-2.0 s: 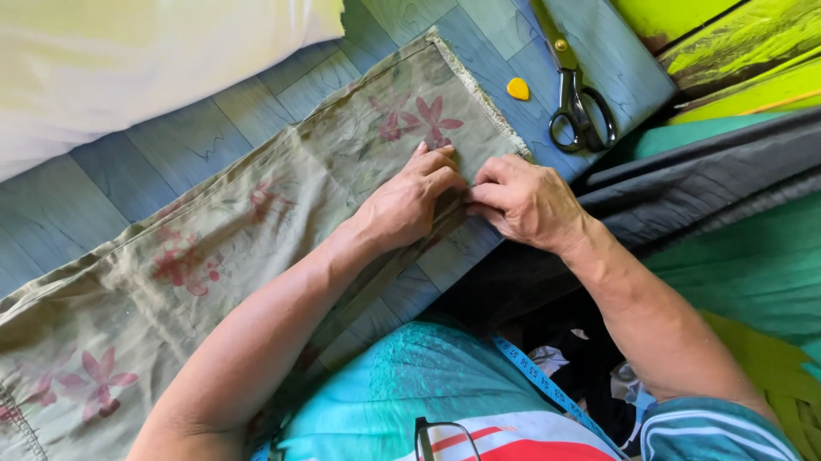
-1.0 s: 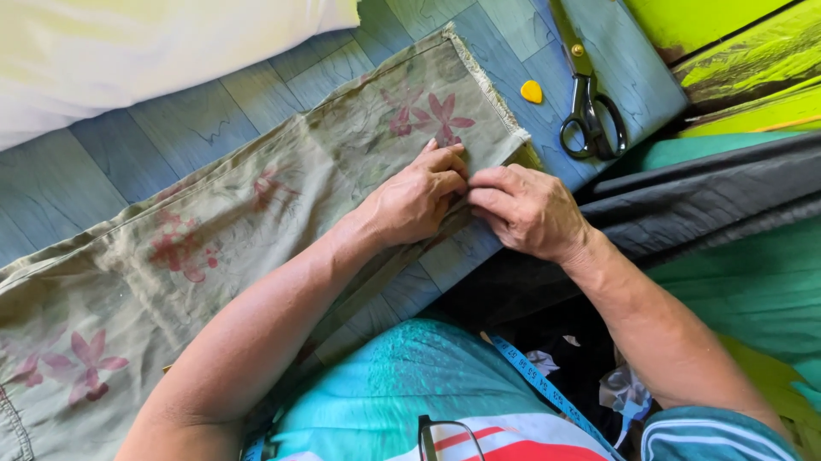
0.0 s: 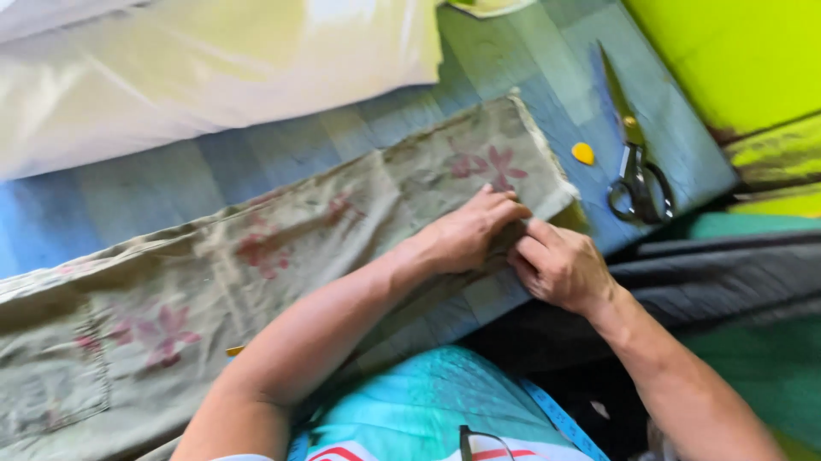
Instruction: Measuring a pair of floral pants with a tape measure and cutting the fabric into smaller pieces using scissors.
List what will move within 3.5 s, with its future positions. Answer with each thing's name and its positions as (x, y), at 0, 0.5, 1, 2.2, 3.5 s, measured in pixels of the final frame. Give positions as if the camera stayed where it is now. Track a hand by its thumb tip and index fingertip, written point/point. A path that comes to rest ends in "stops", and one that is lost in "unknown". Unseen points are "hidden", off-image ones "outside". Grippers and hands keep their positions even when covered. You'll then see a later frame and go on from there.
olive floral pants: (269, 275) (267, 274) (292, 255) (303, 247) (254, 302)
left hand: (511, 255)/(532, 217) (506, 243)/(529, 218) (509, 233)/(533, 216) (510, 264)/(498, 249) (418, 253)/(423, 206)
right hand: (505, 253)/(524, 257) (510, 253)/(510, 255) (517, 242)/(525, 247) (528, 240)/(528, 243) (473, 187)/(481, 135)

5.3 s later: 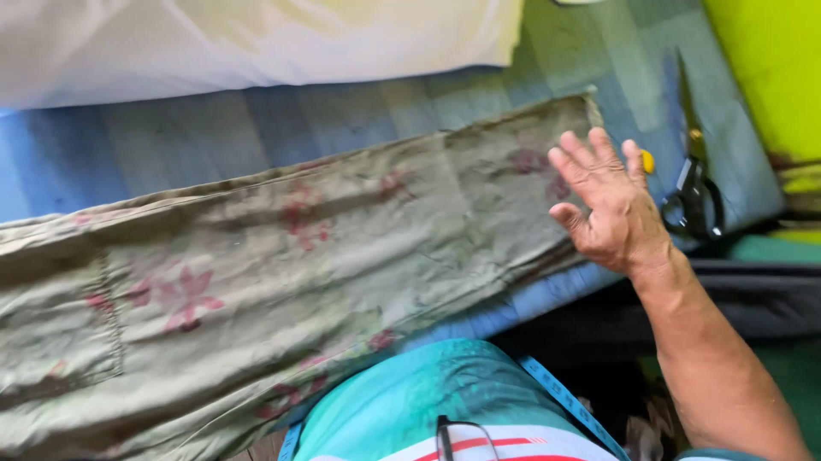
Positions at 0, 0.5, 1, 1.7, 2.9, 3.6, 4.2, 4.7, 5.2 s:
olive floral pants: (282, 275) (282, 275) (315, 238) (317, 240) (327, 243) (327, 243) (339, 241) stops
right hand: (551, 214)/(555, 157) (627, 224)/(622, 194) (652, 216)/(644, 207) (634, 210)/(634, 205) (616, 222)/(621, 238) (609, 240)/(618, 253) (620, 246)/(635, 251) (625, 236)/(615, 229) (547, 182)/(547, 126)

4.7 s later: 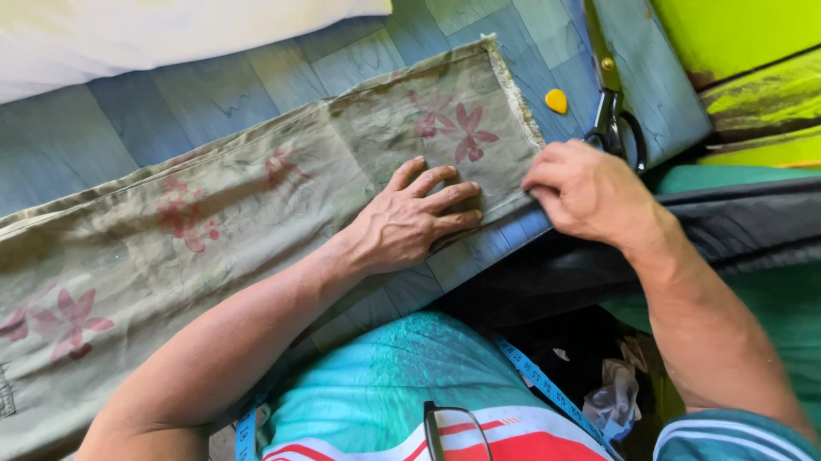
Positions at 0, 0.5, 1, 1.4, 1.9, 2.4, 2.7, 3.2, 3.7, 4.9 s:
black-handled tailor scissors: (611, 85) (611, 85) (611, 85) (611, 85) (612, 82) (623, 104) (581, 300) (541, 308) (523, 293) (517, 283)
left hand: (458, 228)/(481, 217) (450, 232)/(479, 217) (429, 225)/(479, 215) (445, 232)/(468, 220) (434, 240)/(465, 218) (434, 243)/(469, 217) stops
right hand: (531, 185)/(521, 180) (444, 139)/(440, 78) (492, 259)/(485, 187) (494, 256)/(488, 184) (589, 146)/(612, 115) (623, 174)/(618, 176) (655, 373)/(623, 365) (579, 383)/(567, 371) (547, 362)/(542, 353) (537, 349)/(543, 350)

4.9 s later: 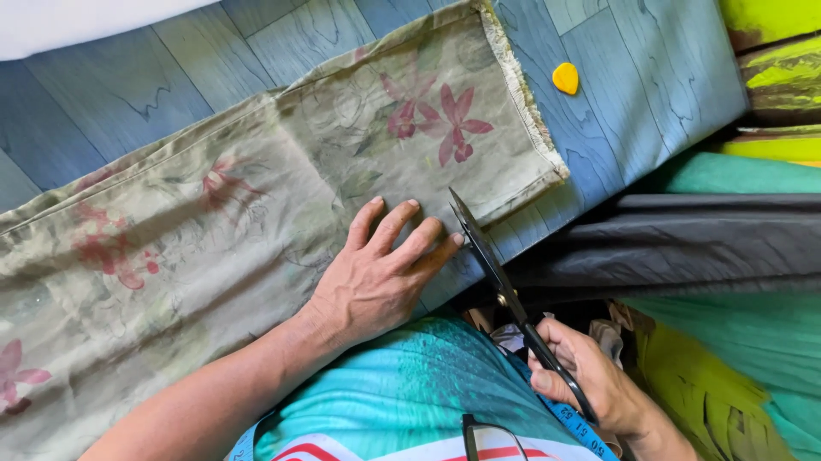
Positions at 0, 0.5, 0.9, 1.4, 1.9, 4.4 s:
olive floral pants: (180, 262) (171, 258) (162, 262) (155, 260) (157, 261) outside
black-handled tailor scissors: (512, 301) (490, 270) (457, 234) (446, 217) (437, 190) (596, 160)
left hand: (418, 266)/(460, 237) (417, 269)/(455, 238) (417, 269)/(448, 237) (419, 268)/(437, 239) (418, 269)/(436, 245) outside
right hand: (531, 373)/(536, 364) (499, 342)/(523, 341) (490, 316)/(501, 319) (476, 288)/(489, 294) (459, 260)/(489, 268) (559, 213)/(567, 233)

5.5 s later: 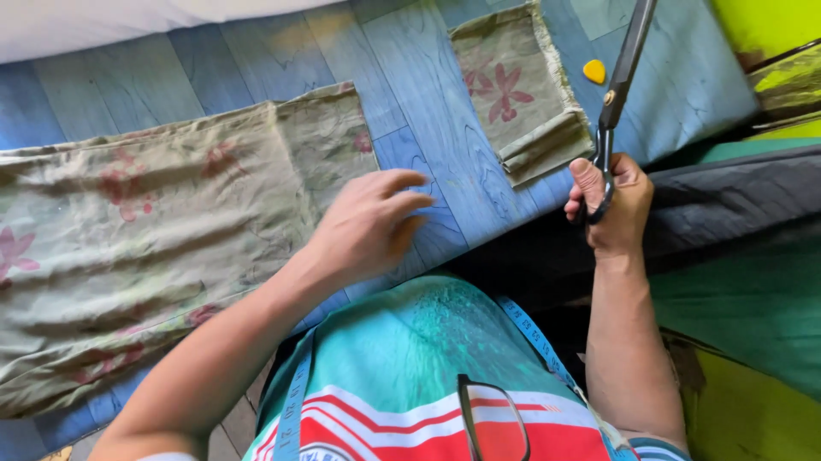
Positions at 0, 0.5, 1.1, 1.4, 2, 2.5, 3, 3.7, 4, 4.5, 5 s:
black-handled tailor scissors: (611, 109) (614, 219) (579, 227) (581, 219) (518, 245) (508, 300) (495, 304) (498, 301) (497, 306) (503, 315) (502, 314)
small floral fabric piece with frayed edge: (517, 92) (517, 92) (517, 130) (461, 159) (459, 131) (438, 137) stops
left hand: (424, 218)/(435, 207) (517, 155)/(517, 161) (572, 101)/(570, 90) (475, 113)/(483, 81) (433, 123)/(425, 70) (423, 157)/(409, 136) (445, 192)/(431, 152) (430, 179)/(423, 150) (433, 181)/(424, 155) (427, 175)/(426, 157) (436, 189)/(432, 164)
right hand: (574, 158)/(585, 175) (553, 266)/(571, 265) (531, 275)/(543, 277) (541, 278)/(546, 277) (505, 313)/(517, 305) (536, 376)/(522, 361) (517, 375)/(510, 365) (507, 372)/(518, 363) (508, 374)/(519, 364) (523, 389)/(530, 375) (517, 382)/(523, 371)

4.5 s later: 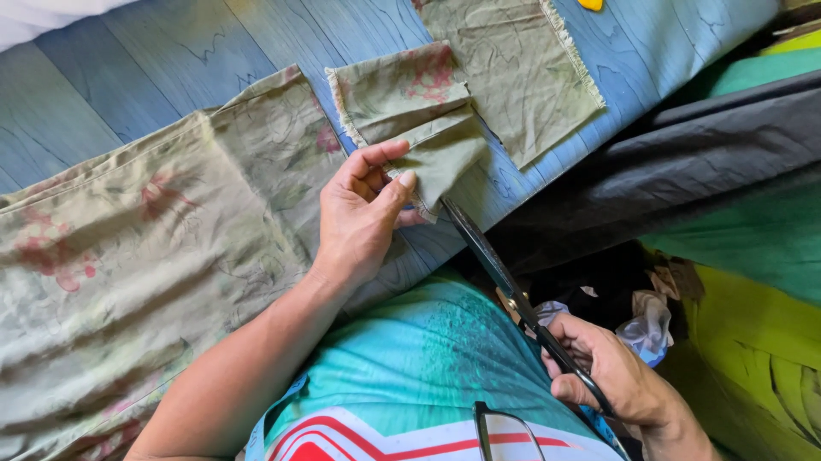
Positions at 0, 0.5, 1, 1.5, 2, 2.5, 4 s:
black-handled tailor scissors: (520, 305) (518, 303) (517, 297) (511, 286) (532, 237) (528, 285) (500, 252)
small floral fabric piece with frayed edge: (410, 118) (411, 120) (411, 119) (410, 118) outside (447, 74) (438, 87)
left hand: (412, 175)/(405, 149) (425, 186)/(413, 155) (423, 186)/(411, 163) (416, 177)/(407, 148) (448, 42)/(465, 14) (427, 118)/(438, 95) (433, 143)/(425, 98)
right hand: (556, 389)/(556, 360) (548, 380)/(548, 357) (534, 371)/(554, 351) (525, 360)/(557, 343) (540, 312)/(550, 302) (567, 363)/(548, 344) (500, 319)/(526, 310)

